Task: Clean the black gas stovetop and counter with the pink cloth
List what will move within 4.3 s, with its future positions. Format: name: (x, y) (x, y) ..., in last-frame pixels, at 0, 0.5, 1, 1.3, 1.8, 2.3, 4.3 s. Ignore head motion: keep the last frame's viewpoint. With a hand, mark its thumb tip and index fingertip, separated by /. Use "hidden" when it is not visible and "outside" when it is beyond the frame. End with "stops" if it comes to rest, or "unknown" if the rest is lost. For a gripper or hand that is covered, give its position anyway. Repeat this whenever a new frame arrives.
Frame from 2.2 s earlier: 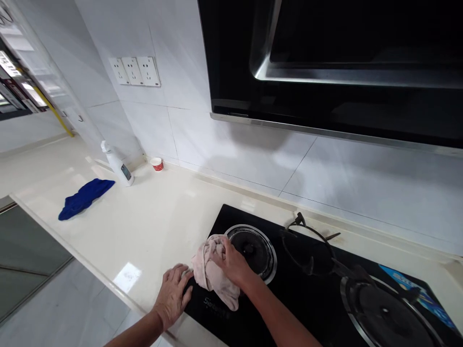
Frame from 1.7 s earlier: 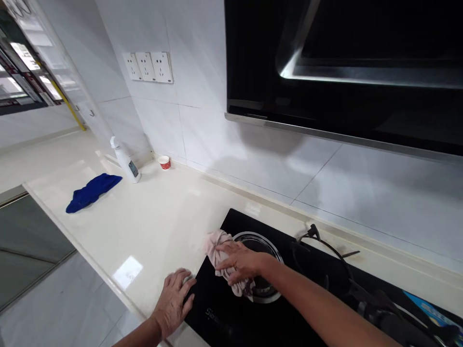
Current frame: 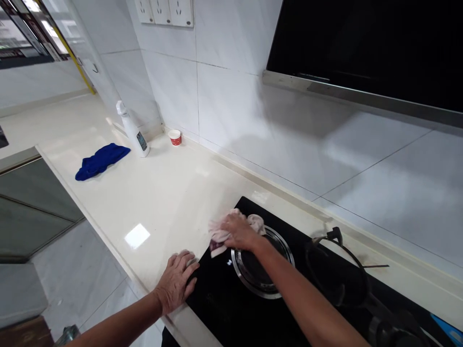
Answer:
pink cloth: (233, 230) (225, 286) (232, 228) (258, 216) (267, 225) (247, 235) hidden
right hand: (226, 244)/(219, 231) (241, 307)/(223, 270) (243, 235)/(237, 214) (266, 228)/(274, 217) (260, 223)/(266, 208) (235, 262)/(233, 259) unknown

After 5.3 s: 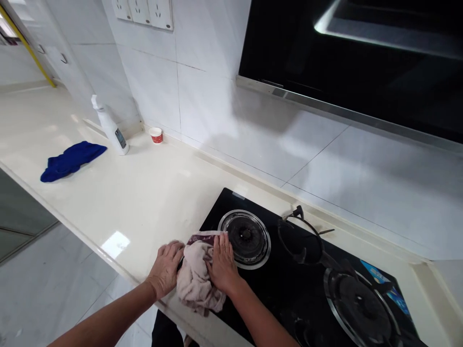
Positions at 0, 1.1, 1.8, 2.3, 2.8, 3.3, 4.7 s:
pink cloth: (199, 273) (220, 263) (222, 216) (241, 203) (224, 207) (208, 249) (253, 270)
left hand: (185, 264)/(189, 253) (217, 278)/(218, 258) (223, 217)/(227, 212) (260, 212)/(259, 214) (238, 213)/(238, 213) (224, 265)/(229, 259) (234, 295)/(247, 282)
right hand: (208, 261)/(217, 239) (232, 282)/(233, 265) (203, 250)/(217, 231) (211, 263)/(210, 242) (221, 266)/(216, 252) (237, 294)/(234, 278) (258, 209)/(249, 212)

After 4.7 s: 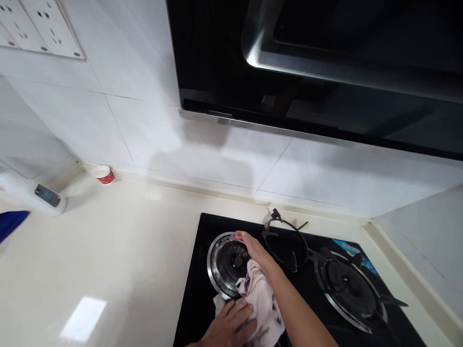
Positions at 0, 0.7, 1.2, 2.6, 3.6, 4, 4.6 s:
pink cloth: (258, 307) (255, 306) (216, 325) (233, 291) (203, 311) (210, 305) (208, 308)
left hand: outside/(257, 324) (245, 336)/(249, 324) (188, 309)/(199, 308) (220, 276)/(218, 267) (196, 280)/(201, 264) (197, 278)/(205, 267) (192, 284)/(202, 275)
right hand: (242, 231)/(233, 234) (250, 273)/(254, 259) (223, 328)/(229, 298) (256, 277)/(253, 275) (216, 296)/(213, 283) (233, 274)/(246, 248) (226, 275)/(237, 245)

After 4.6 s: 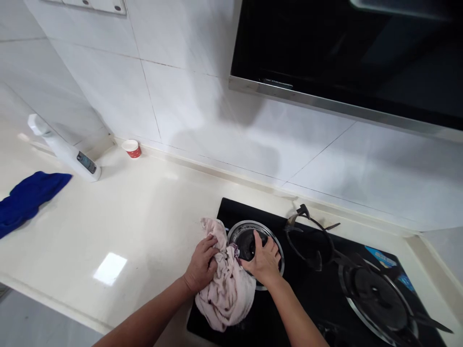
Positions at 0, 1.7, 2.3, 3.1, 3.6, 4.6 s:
pink cloth: (225, 283) (225, 243) (229, 287) (217, 295) (212, 286) (239, 279)
left hand: (211, 260)/(221, 254) (243, 226)/(241, 224) (271, 299)/(275, 293) (232, 275)/(238, 256) (236, 257)/(234, 243) (294, 284)/(294, 269)
right hand: (242, 258)/(256, 232) (263, 302)/(261, 287) (275, 308)/(275, 294) (271, 307)/(273, 294) (272, 305)/(272, 293) (287, 312)/(288, 297)

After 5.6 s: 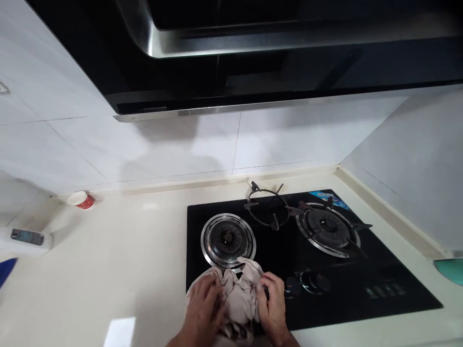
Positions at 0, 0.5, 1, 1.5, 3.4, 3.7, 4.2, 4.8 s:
pink cloth: (231, 299) (196, 312) (228, 296) (220, 292) hidden (262, 250) (277, 268) (280, 265)
left hand: (220, 309)/(225, 291) (180, 295)/(177, 293) (208, 286)/(211, 274) (201, 289)/(204, 280) (186, 288)/(189, 274) stops
right hand: (260, 289)/(257, 283) (207, 310)/(203, 300) (267, 282)/(265, 266) (208, 312)/(201, 293) unknown

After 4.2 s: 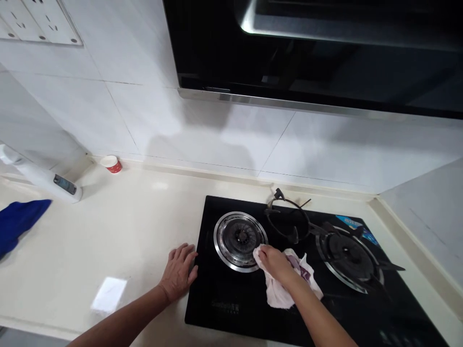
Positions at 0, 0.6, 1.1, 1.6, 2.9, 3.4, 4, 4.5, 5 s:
pink cloth: (287, 278) (291, 276) (260, 269) (241, 273) (226, 258) (224, 263) (225, 300) (230, 305) (223, 305)
left hand: (193, 267)/(198, 256) (194, 267)/(198, 256) (194, 267)/(198, 256) (208, 268)/(211, 252) (247, 213)/(249, 210) (233, 214)/(232, 218) (241, 268)/(244, 270) (237, 279)/(248, 268) (209, 256)/(208, 253)
right hand: (261, 252)/(257, 258) (253, 270)/(250, 261) (210, 246)/(207, 243) (256, 273)/(253, 260) (254, 283)/(251, 277) (258, 286)/(253, 280) (257, 287)/(253, 280) (260, 290)/(254, 284) (255, 292)/(253, 277)

